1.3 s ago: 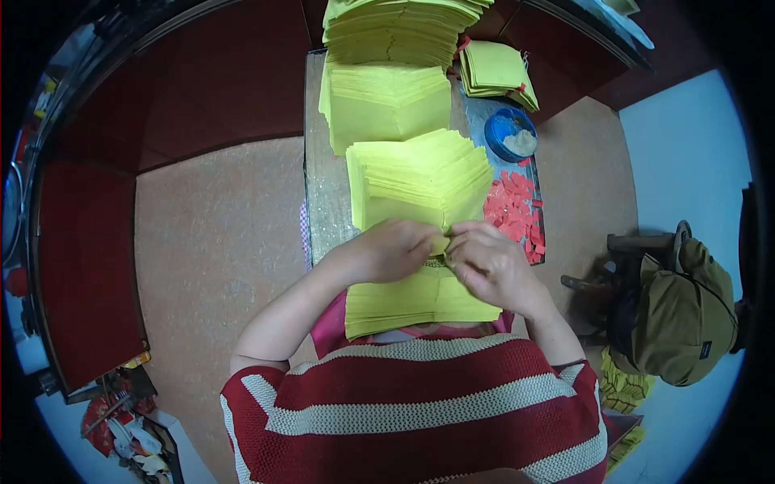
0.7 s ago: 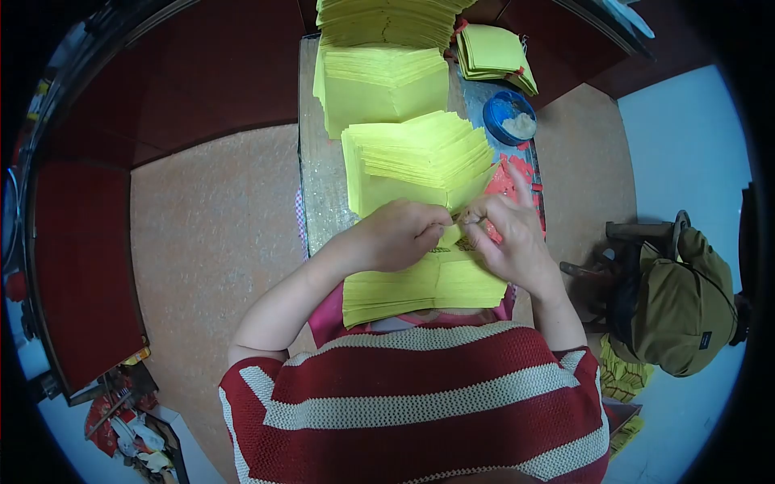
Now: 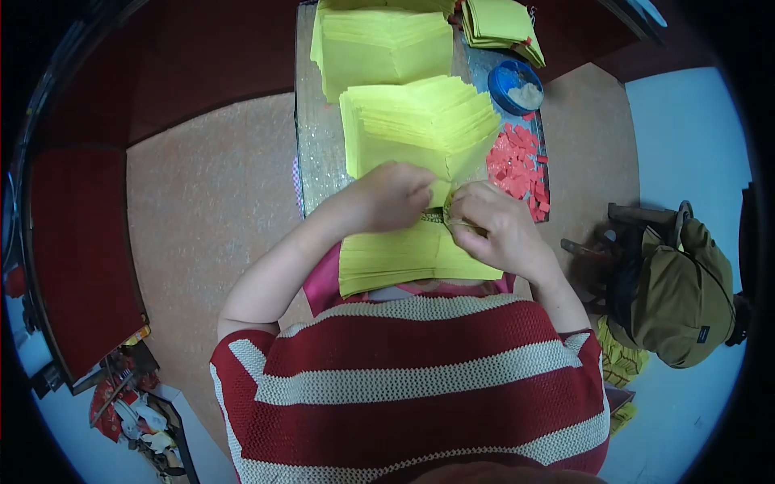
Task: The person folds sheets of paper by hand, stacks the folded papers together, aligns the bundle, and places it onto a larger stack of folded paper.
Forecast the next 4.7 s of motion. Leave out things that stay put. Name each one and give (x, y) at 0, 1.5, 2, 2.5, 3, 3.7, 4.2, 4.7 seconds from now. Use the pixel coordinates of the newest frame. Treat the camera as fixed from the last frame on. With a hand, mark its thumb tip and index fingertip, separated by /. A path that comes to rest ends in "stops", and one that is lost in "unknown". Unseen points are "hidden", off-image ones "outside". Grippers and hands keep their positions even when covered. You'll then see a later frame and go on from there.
yellow paper sheet: (441, 196) (441, 201) (444, 202) (448, 206) (429, 153) (423, 149) hidden hidden
yellow paper sheet: hidden hidden hidden hidden (413, 211) (448, 206) hidden hidden
left hand: (427, 198)/(430, 194) (436, 199)/(441, 192) (441, 196)/(443, 198) (441, 202)/(442, 204) (434, 129)/(431, 126) (440, 203)/(444, 203) (442, 165)/(438, 152) (439, 204)/(443, 201)
right hand: (462, 220)/(464, 213) (457, 223)/(458, 220) (476, 202)/(484, 197) (470, 209)/(477, 207) (447, 254)/(452, 229) (465, 198)/(473, 198) (456, 220)/(457, 202) (468, 209)/(476, 208)

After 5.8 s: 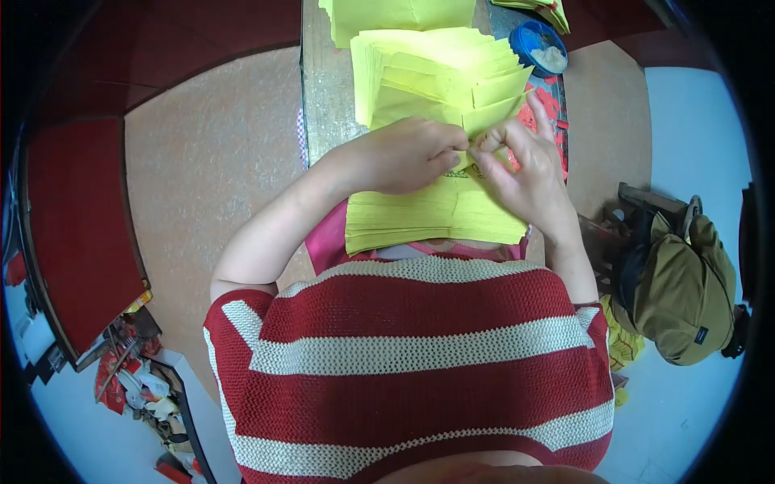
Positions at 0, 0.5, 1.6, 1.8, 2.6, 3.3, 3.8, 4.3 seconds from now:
yellow paper sheet: hidden hidden hidden hidden hidden (458, 157) (460, 160) (473, 154)
left hand: (457, 154)/(460, 152) (458, 137)/(463, 123) (454, 156)/(458, 150) (453, 148)/(453, 149) (459, 144)/(460, 141) (448, 156)/(450, 156) (452, 157)/(454, 151) (461, 158)/(451, 160)
right hand: (484, 154)/(490, 151) (481, 161)/(481, 148) (480, 157)/(482, 149) (481, 181)/(485, 178) (500, 170)/(502, 151) (481, 178)/(487, 170) (489, 160)/(497, 158) (493, 136)/(500, 128)

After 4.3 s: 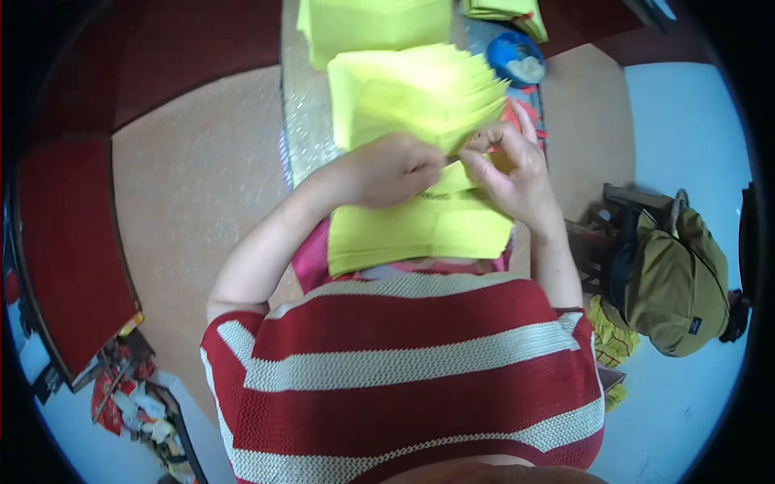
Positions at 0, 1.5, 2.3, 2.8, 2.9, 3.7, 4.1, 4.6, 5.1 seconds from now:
left hand: (439, 178)/(429, 180) (430, 181)/(434, 176) (430, 171)/(436, 170) (440, 178)/(435, 175) (442, 183)/(436, 181) (434, 173)/(438, 159) (435, 172)/(439, 172) (430, 165)/(429, 158) (435, 174)/(433, 174)
right hand: (470, 154)/(476, 146) (512, 170)/(502, 161) (468, 192)/(478, 188) (464, 170)/(474, 169) (462, 168)/(472, 167) (462, 181)/(466, 176) (466, 170)/(474, 170) (458, 171)/(460, 162) (462, 167)/(470, 169)

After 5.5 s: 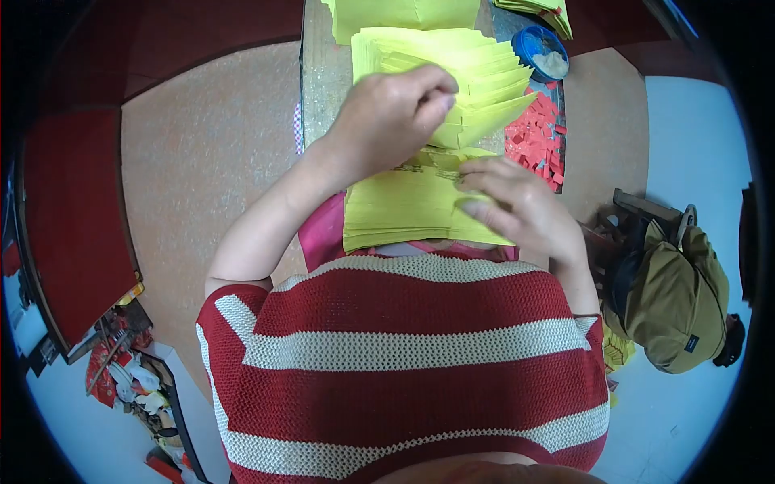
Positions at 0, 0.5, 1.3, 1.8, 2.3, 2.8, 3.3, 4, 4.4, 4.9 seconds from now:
yellow paper sheet: (436, 169) (460, 160) hidden hidden hidden hidden hidden hidden hidden hidden
yellow paper sheet: hidden hidden hidden hidden hidden hidden (463, 160) (469, 142) hidden hidden
left hand: (449, 115)/(450, 109) (449, 157)/(453, 154) (441, 164)/(446, 151) (452, 155)/(446, 156) (460, 137)/(457, 123) (453, 160)/(452, 159) (455, 151)/(461, 138) (457, 144)/(454, 142) (451, 167)/(455, 154) (459, 156)/(460, 154)
right hand: (467, 208)/(467, 182) (487, 177)/(498, 180) (472, 165)/(474, 157) (479, 150)/(487, 148) (475, 165)/(473, 152) (482, 159)/(491, 159) (476, 166)/(480, 158) (486, 194)/(487, 181) (479, 174)/(486, 173) (500, 174)/(502, 168)

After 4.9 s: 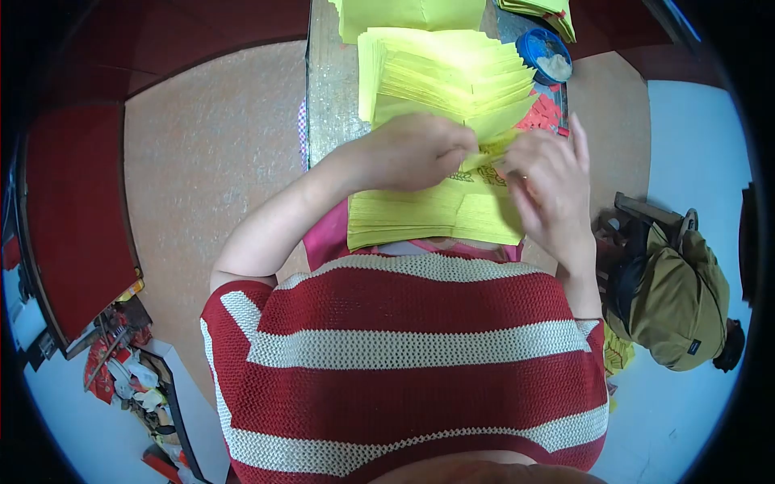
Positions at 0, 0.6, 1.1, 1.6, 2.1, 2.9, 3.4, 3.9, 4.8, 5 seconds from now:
yellow paper sheet: hidden (465, 161) (469, 115) hidden hidden hidden hidden hidden hidden hidden
yellow paper sheet: hidden hidden (437, 171) (465, 165) (467, 119) hidden hidden hidden hidden hidden
yellow paper sheet: hidden hidden hidden hidden (435, 174) (473, 163) hidden hidden hidden hidden
yellow paper sheet: hidden hidden hidden hidden hidden hidden hidden hidden (482, 158) (480, 118)
left hand: (463, 155)/(464, 154) (457, 157)/(461, 152) (459, 113)/(458, 108) (455, 163)/(459, 155) (459, 112)/(458, 111) (460, 165)/(455, 164) (455, 161)/(458, 153) (462, 154)/(460, 153) (470, 153)/(465, 155) (471, 112)/(468, 106)
right hand: (503, 174)/(506, 167) (492, 180)/(499, 179) (478, 212)/(480, 194) (496, 183)/(504, 185) (476, 216)/(474, 195) (504, 165)/(510, 164) (480, 181)/(485, 177) (504, 180)/(503, 171) (517, 157)/(522, 152) (489, 200)/(488, 184)

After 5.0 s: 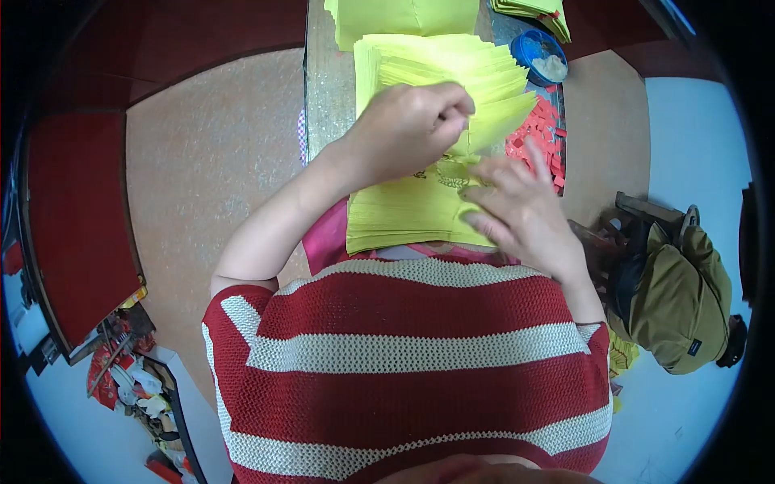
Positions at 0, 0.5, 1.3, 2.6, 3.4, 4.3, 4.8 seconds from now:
yellow paper sheet: (438, 179) (466, 174) hidden hidden hidden hidden hidden
left hand: (460, 122)/(458, 115) (456, 169)/(460, 164) (454, 172)/(456, 165) (458, 173)/(455, 168) (447, 167)/(450, 164) (452, 181)/(452, 169) (455, 178)/(456, 171)
right hand: (481, 208)/(480, 193) (496, 181)/(504, 185) (481, 194)/(486, 195) (477, 166)/(484, 166) (484, 196)/(488, 196) (484, 172)/(488, 168) (483, 182)/(486, 172)

